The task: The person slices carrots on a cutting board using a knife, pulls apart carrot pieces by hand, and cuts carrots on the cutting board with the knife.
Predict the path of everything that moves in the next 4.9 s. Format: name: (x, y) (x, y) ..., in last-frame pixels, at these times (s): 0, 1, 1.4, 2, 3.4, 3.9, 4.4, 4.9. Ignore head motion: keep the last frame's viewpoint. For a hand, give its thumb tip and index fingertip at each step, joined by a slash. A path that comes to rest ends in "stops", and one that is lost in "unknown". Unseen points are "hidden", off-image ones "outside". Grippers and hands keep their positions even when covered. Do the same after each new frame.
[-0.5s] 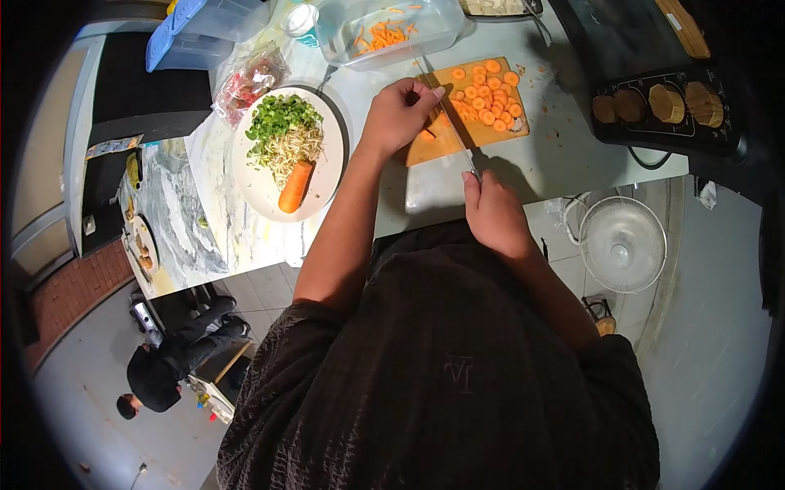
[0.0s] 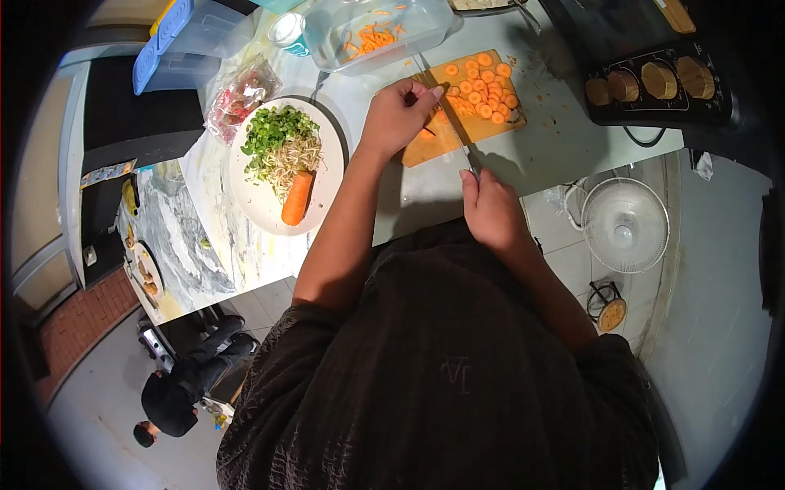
left hand: (440, 92)/(429, 105) (436, 92)/(429, 104) (437, 94)/(427, 107) (434, 125)/(428, 117) (436, 123)/(420, 120) (437, 116)/(425, 113) (436, 117)/(426, 119) (438, 114)/(420, 114)
right hand: (464, 173)/(476, 186) (464, 170)/(476, 185) (464, 169)/(477, 182) (473, 176)/(487, 186) (492, 171)/(504, 185) (482, 171)/(494, 183) (481, 171)/(494, 183) (473, 176)/(488, 186)

